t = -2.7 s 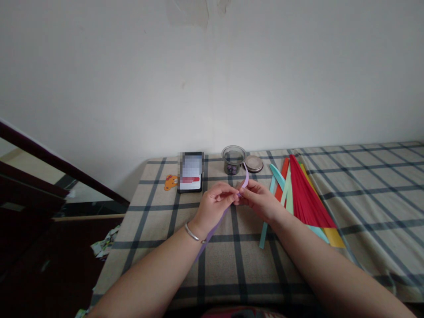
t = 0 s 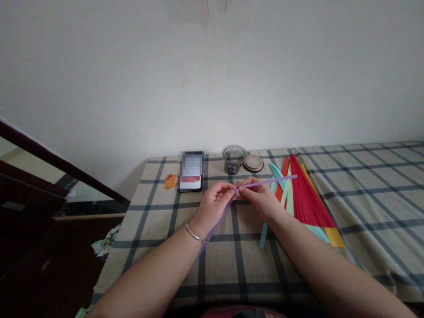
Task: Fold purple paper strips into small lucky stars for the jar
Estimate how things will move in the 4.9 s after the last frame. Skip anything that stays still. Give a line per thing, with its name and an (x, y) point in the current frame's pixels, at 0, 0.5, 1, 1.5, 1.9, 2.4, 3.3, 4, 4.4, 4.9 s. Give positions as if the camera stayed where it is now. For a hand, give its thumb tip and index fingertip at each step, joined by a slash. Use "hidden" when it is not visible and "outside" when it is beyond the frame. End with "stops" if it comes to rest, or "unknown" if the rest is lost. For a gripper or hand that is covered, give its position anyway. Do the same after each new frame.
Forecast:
long purple paper strips: (215, 227) (213, 230) (208, 239) (208, 238) (210, 235) (214, 228) (209, 237) (211, 234) (209, 236) (214, 229)

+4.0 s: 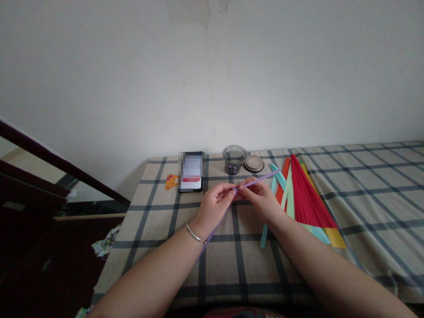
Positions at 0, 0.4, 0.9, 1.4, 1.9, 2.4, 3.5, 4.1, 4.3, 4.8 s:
right hand: (240, 187)/(242, 189) (240, 186)/(242, 189) (240, 188)/(240, 190) (237, 190)/(239, 191) (238, 188)/(239, 191) (239, 186)/(240, 191) (240, 189)/(243, 195) (238, 193)/(240, 195) (236, 192)/(235, 194) (235, 192)/(238, 193)

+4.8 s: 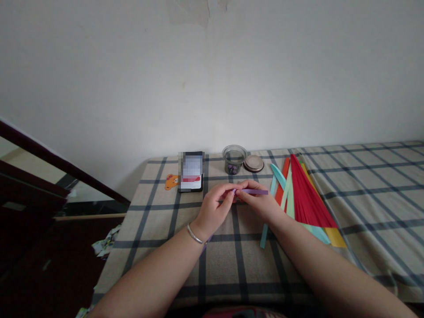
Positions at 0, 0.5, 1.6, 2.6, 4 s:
long purple paper strips: (209, 239) (209, 240) (209, 239) (215, 228) (208, 240)

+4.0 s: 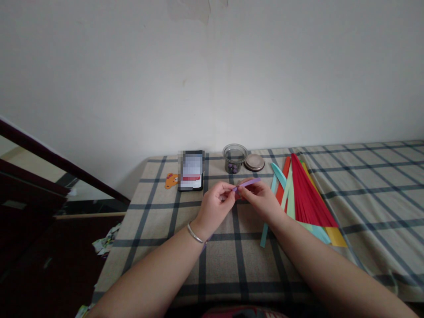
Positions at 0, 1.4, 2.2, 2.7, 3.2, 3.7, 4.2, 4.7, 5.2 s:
long purple paper strips: (208, 239) (210, 235) (210, 237) (210, 236) (210, 236) (215, 227) (209, 239) (208, 240) (211, 233)
left hand: (235, 193)/(236, 191) (234, 192)/(239, 189) (238, 194)/(237, 186) (235, 191)/(235, 186) (234, 191)/(236, 187) (235, 190)/(240, 186) (237, 193)/(243, 183) (234, 192)/(238, 188) (234, 189)/(234, 187)

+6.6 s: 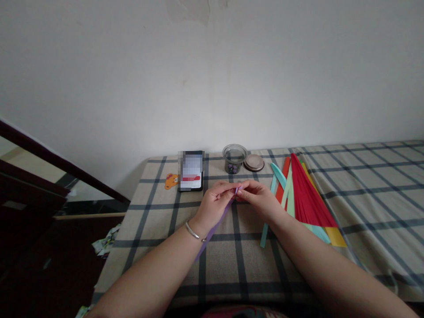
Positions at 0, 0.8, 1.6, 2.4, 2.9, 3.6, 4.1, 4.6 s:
long purple paper strips: (213, 231) (209, 237) stops

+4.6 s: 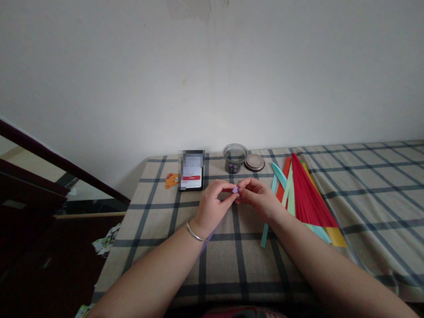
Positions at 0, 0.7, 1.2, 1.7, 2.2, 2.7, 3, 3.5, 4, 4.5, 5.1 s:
long purple paper strips: (209, 237) (208, 240) (209, 239) (209, 238) (209, 238) (209, 238) (210, 237) (214, 230) stops

